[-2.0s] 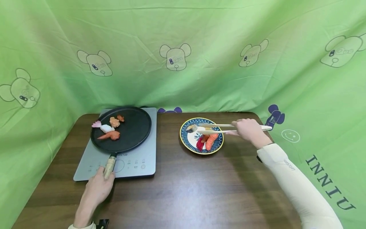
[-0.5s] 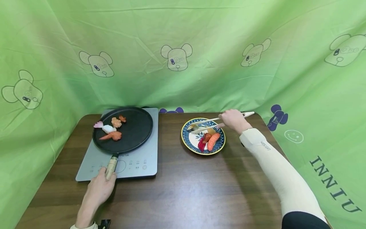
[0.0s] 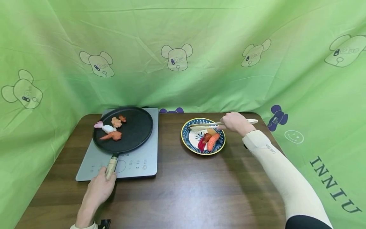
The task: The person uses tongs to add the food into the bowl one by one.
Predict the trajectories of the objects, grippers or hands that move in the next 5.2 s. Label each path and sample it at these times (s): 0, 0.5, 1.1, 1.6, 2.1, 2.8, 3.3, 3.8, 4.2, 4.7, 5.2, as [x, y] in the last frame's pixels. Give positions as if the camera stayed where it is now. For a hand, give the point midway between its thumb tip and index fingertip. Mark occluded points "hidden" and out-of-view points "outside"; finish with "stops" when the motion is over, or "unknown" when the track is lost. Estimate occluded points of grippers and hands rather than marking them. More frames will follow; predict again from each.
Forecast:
cream kitchen tongs: [221, 125] [220, 125] [221, 130] [218, 129] [216, 129] [206, 130] [195, 130] [185, 130] [177, 131] [170, 132] [161, 134]
brown-topped sushi piece: [194, 127] [194, 127] [194, 127] [196, 121] hidden hidden hidden [166, 118] [158, 120] [149, 122] [141, 124]
right hand: [226, 129] [225, 129] [226, 132] [229, 134] [228, 136] [217, 140] [208, 141] [201, 142] [192, 141] [185, 142] [175, 144]

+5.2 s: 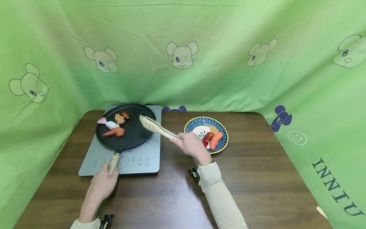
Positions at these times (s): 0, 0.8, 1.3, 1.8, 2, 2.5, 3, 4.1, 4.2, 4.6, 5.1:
cream kitchen tongs: [164, 132] [160, 134] [158, 132] [157, 126] [156, 124] [154, 121] [151, 117] [187, 117] [194, 118] [224, 134] [252, 142]
brown-topped sushi piece: [144, 122] [141, 127] [138, 125] [138, 119] [137, 118] [135, 116] [132, 115] stops
right hand: [179, 143] [173, 143] [170, 139] [168, 133] [166, 131] [163, 127] [160, 123] [199, 125] [206, 126] [233, 140] [260, 145]

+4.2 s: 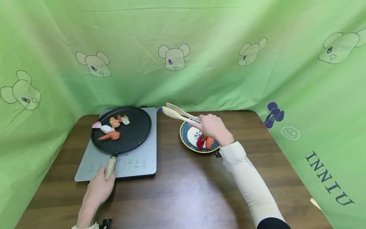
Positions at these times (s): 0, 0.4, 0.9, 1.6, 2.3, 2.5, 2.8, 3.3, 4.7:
cream kitchen tongs: [188, 118] [218, 133] [246, 140] [245, 137] [236, 134] [234, 136] [235, 137] [234, 139] [230, 139]
toy sausage: [209, 142] [209, 142] [209, 142] [210, 139] [206, 138] [204, 135] [204, 134] [204, 132] [202, 128]
right hand: [200, 126] [227, 139] [253, 142] [248, 136] [237, 134] [237, 136] [238, 140] [241, 143] [242, 147]

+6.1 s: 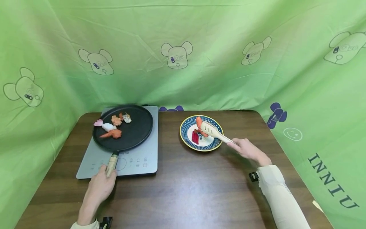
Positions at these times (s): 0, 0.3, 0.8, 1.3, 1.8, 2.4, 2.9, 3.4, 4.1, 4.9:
cream kitchen tongs: [225, 139] [224, 139] [215, 135] [202, 132] [193, 129] [181, 125] [173, 123] [165, 124] [158, 127] [155, 129]
toy sausage: [201, 126] [200, 126] [191, 122] [177, 119] [167, 117] [155, 114] [147, 113] [140, 116] [133, 121] [129, 124]
right hand: [235, 147] [233, 147] [225, 143] [212, 140] [204, 137] [193, 133] [186, 132] [180, 132] [171, 135] [167, 136]

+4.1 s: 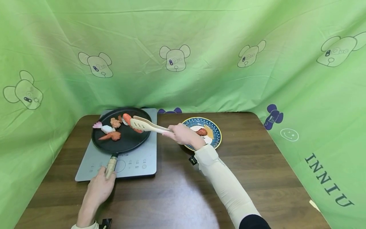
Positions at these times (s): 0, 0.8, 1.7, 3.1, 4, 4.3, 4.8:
cream kitchen tongs: [157, 128] [154, 130] [145, 131] [139, 130] [139, 125] [149, 124] [176, 124]
toy sausage: [132, 123] [129, 125] [121, 126] [117, 125] [118, 128] stops
right hand: [170, 136] [166, 137] [156, 136] [150, 135] [151, 132] [161, 131] [188, 133]

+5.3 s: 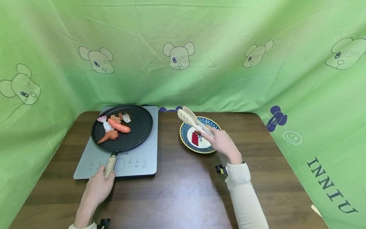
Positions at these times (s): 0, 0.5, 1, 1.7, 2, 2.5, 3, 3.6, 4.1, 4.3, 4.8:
cream kitchen tongs: [200, 127] [216, 132] [232, 141] [236, 145] [234, 142] [231, 139] [233, 139] [231, 136] [230, 132] stops
flat golden-brown food piece: [211, 132] [211, 132] [211, 132] [211, 132] [209, 129] [207, 126] [206, 126] [205, 125] stops
right hand: [208, 134] [225, 139] [237, 146] [241, 150] [239, 149] [238, 145] [240, 144] [237, 141] [236, 136] stops

